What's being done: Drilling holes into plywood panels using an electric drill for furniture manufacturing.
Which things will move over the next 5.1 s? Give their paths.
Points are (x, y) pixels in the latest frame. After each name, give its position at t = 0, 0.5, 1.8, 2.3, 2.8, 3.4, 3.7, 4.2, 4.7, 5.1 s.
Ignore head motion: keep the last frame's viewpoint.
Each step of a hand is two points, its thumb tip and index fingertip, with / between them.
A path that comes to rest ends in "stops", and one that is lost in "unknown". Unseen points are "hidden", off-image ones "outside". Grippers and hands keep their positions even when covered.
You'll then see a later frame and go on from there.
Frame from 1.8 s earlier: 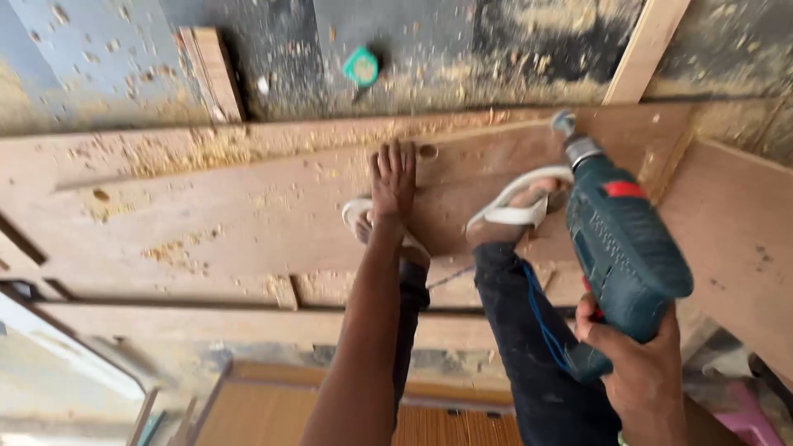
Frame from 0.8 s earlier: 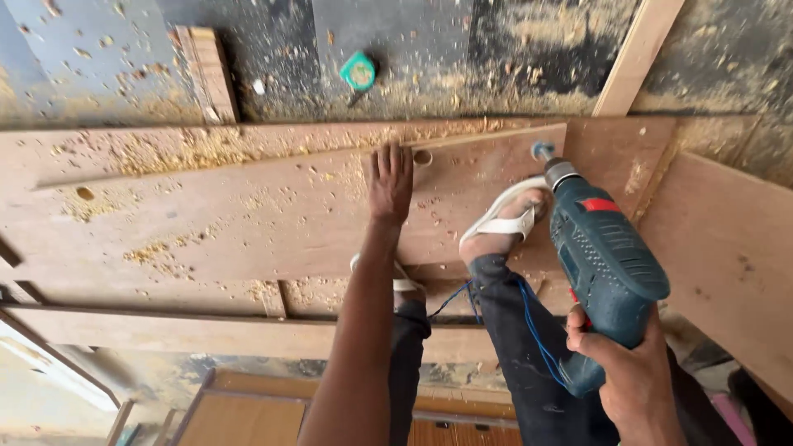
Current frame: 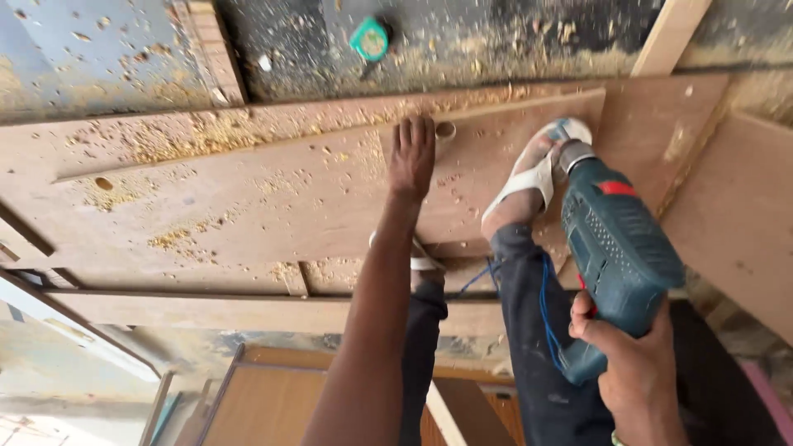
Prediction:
teal electric drill: (617, 242) (602, 221) (544, 207) (475, 231) (470, 232) (472, 238) (473, 219) (475, 228) stops
left hand: (420, 147)/(423, 109) (422, 155)/(424, 116) (435, 167)/(425, 132) (471, 186)/(477, 199) (470, 178)/(480, 198) (468, 191)/(475, 202) (489, 198)/(481, 204) (483, 201)/(478, 209) stops
right hand: (580, 321)/(612, 267) (574, 307)/(602, 251) (543, 281)/(579, 199) (491, 297)/(499, 220) (489, 295)/(494, 213) (496, 296)/(496, 222) (492, 276)/(501, 205) (494, 280)/(500, 207) stops

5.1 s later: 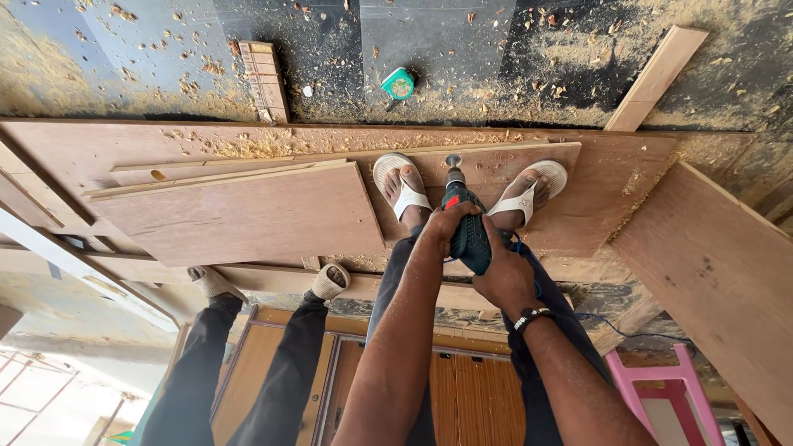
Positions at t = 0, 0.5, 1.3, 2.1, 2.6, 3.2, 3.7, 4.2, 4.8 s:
teal electric drill: (467, 229) (467, 228) (468, 227) (467, 224) (469, 220) (465, 231) (492, 244) (493, 243) (487, 230)
left hand: (476, 208)/(473, 214) (476, 206)/(471, 212) (475, 205)/(474, 211) (475, 199)/(476, 208) (477, 196)/(477, 204) (463, 200)/(475, 204) (484, 207)/(494, 212) (481, 174)/(489, 192) (475, 164)/(482, 183)
right hand: (481, 278)/(489, 213) (482, 277)/(490, 213) (482, 274)/(489, 210) (484, 271)/(489, 206) (486, 267)/(489, 202) (491, 260)/(471, 202) (508, 296)/(508, 231) (514, 300)/(516, 235) (509, 284)/(508, 218)

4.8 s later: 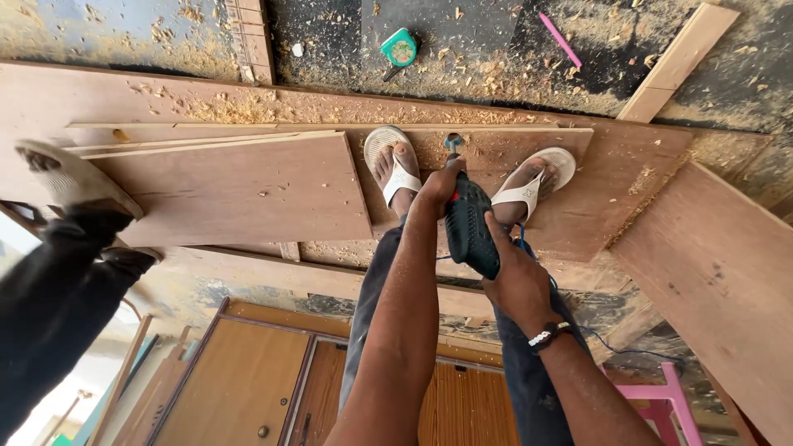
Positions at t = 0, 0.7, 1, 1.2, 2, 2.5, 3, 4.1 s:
teal electric drill: (470, 225) (464, 215) (458, 214) (457, 211) (632, 190) (710, 187) (710, 182) (583, 195)
pink pencil: (560, 40) (560, 40) (560, 40) (560, 40) (560, 40) (560, 40) (560, 40) (448, 168)
small plywood template strip with a hole: (493, 147) (493, 147) (493, 147) (493, 147) (528, 72) (379, 38) stops
left hand: (462, 158)/(468, 179) (468, 187)/(475, 189) (460, 185)/(468, 190) (459, 187)/(465, 189) (422, 107)/(424, 51) (459, 86)/(443, 55) (451, 110)/(453, 98) (441, 192)/(436, 194)
right hand: (488, 280)/(491, 212) (477, 264)/(486, 196) (472, 258)/(478, 192) (473, 259)/(477, 195) (586, 255)/(628, 218) (649, 255)/(705, 217) (652, 255)/(710, 206) (558, 263)/(607, 206)

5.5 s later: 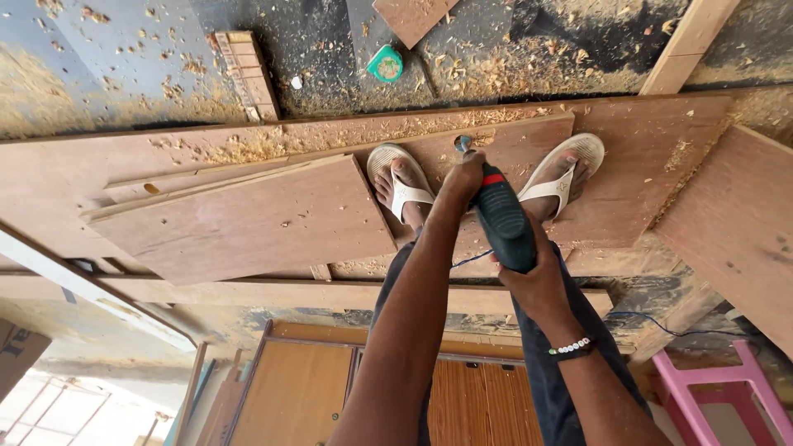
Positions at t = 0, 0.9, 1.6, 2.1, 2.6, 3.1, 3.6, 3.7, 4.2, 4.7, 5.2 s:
teal electric drill: (502, 217) (481, 225) (484, 224) (498, 283) (457, 338) (486, 379) (429, 305) (438, 288) (554, 193) (605, 178) (631, 194)
pink pencil: hidden hidden hidden hidden (466, 309) (466, 309) (466, 309) (466, 309) (688, 257) outside (440, 309)
left hand: (480, 153)/(485, 174) (485, 176)/(491, 188) (487, 181)/(494, 195) (493, 212)/(504, 232) (455, 297)/(451, 303) (468, 399)/(471, 391) (415, 340)/(402, 321) (424, 316)/(410, 296) (524, 278)/(511, 238) (560, 272)/(568, 219) (566, 288)/(589, 242)
right hand: (500, 266)/(516, 209) (496, 278)/(508, 209) (499, 284)/(510, 216) (511, 364)/(527, 301) outside/(471, 398) outside (502, 320)/(516, 289) (514, 251)/(533, 237) (722, 180)/(733, 175) outside (520, 183)/(538, 162)

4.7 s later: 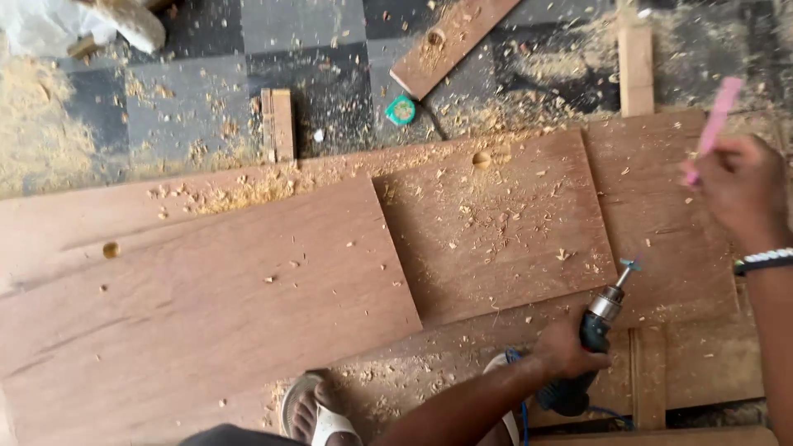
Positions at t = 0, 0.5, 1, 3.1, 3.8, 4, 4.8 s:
teal electric drill: (582, 353) (610, 357) (627, 360) stops
pink pencil: (714, 128) (578, 144) (480, 276) (693, 127) (586, 225) (580, 213) (633, 232)
short rectangular plywood panel: (208, 310) (208, 310) (208, 310) (433, 231) (431, 281) (427, 279) (416, 243)
left hand: (607, 365)/(584, 316) (623, 389)/(611, 326) (268, 218)/(246, 201) unknown
right hand: (705, 155)/(708, 149) (562, 186)/(566, 180) (510, 285)/(513, 283) (675, 145)/(686, 144) (579, 238)/(602, 239) (572, 232)/(585, 224) (628, 264)/(639, 227)

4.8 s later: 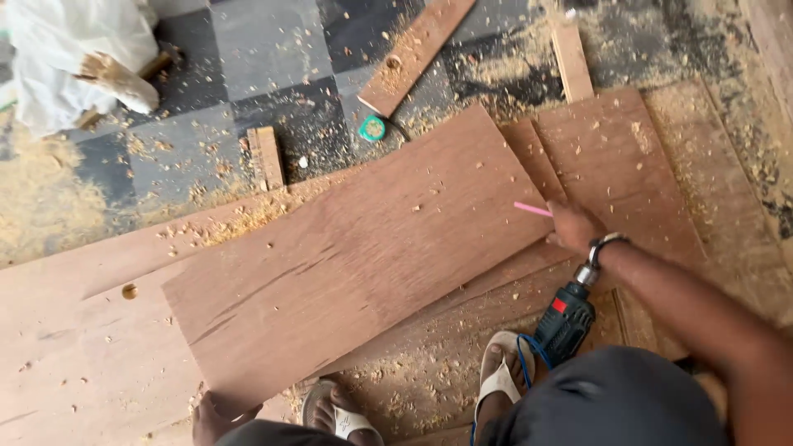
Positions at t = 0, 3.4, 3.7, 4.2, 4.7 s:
small plywood template strip with a hole: (416, 52) (416, 52) (450, 37) (410, 65) (404, 54)
short rectangular plywood panel: (362, 254) (401, 257) stops
left hand: (259, 409)/(213, 393) (312, 219)/(286, 214) (314, 222)/(292, 216) (315, 224)/(297, 216) (314, 202)/(297, 199)
right hand: (548, 242)/(551, 209) outside (407, 75)/(428, 62) (364, 79)/(381, 77) (364, 81)/(384, 81)

